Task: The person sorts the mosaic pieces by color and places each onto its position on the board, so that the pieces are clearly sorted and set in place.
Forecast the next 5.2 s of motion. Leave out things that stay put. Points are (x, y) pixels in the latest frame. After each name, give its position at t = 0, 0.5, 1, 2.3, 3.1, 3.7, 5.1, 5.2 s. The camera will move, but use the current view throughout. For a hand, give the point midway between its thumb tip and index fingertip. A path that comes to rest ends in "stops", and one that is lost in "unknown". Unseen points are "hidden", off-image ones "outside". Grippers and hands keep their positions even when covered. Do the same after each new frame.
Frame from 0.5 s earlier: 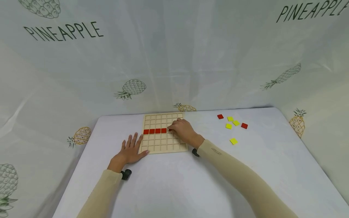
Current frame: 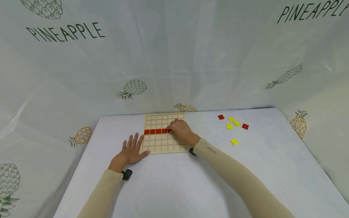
red square tile: (245, 127) (245, 127) (245, 127) hidden (245, 126) (244, 127) (202, 131) (199, 132)
right hand: (169, 132) (170, 133) (181, 135) (244, 131) (250, 129) (247, 129) (204, 132) (200, 133)

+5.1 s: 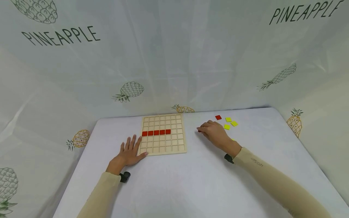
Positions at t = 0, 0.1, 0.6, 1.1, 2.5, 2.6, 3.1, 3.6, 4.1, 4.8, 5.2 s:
red square tile: (199, 131) (196, 132) (184, 132) (177, 131) (173, 131) stops
right hand: (201, 132) (197, 133) (185, 133) (176, 133) (173, 134) (173, 135) (180, 132) (199, 129) (216, 125) (219, 121) (218, 120)

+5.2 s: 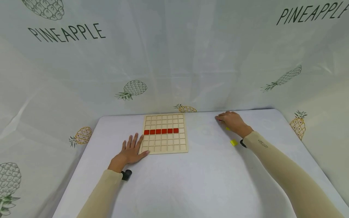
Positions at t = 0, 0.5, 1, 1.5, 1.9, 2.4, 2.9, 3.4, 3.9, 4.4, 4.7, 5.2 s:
red square tile: (219, 119) (213, 121) (207, 124) (192, 128) (184, 130) stops
right hand: (221, 121) (222, 123) (210, 124) (194, 129) (185, 131) (181, 133) (180, 133) (185, 133) (205, 135) (229, 142) (235, 146) (237, 147)

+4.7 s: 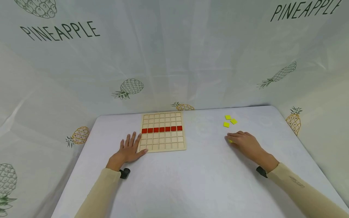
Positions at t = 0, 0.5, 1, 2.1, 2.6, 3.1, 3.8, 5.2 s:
yellow square tile: (231, 141) (231, 142) (227, 141) (169, 138) (154, 137) (146, 135) stops
right hand: (232, 143) (234, 144) (231, 143) (171, 140) (153, 138) (144, 136) (141, 137) (164, 135)

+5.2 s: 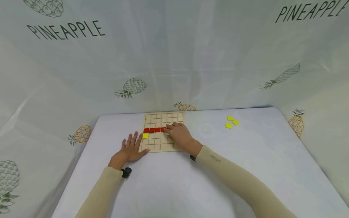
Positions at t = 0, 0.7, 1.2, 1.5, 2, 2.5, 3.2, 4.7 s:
yellow square tile: (228, 126) (228, 126) (228, 127) (228, 127) (227, 128) (224, 127) (187, 129) (151, 135)
right hand: (166, 135) (205, 130) (225, 128) (230, 128) (229, 129) (227, 129) (188, 131) (151, 137)

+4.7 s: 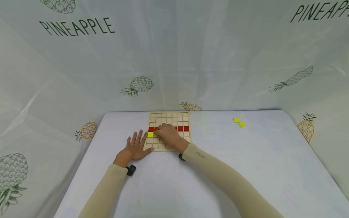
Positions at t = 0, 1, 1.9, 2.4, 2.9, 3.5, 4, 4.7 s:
yellow square tile: (242, 125) (242, 125) (242, 125) (242, 125) (242, 125) (241, 125) (240, 127) (226, 129)
right hand: (156, 136) (158, 140) (197, 133) (224, 131) (244, 129) (245, 128) (244, 130) (227, 129)

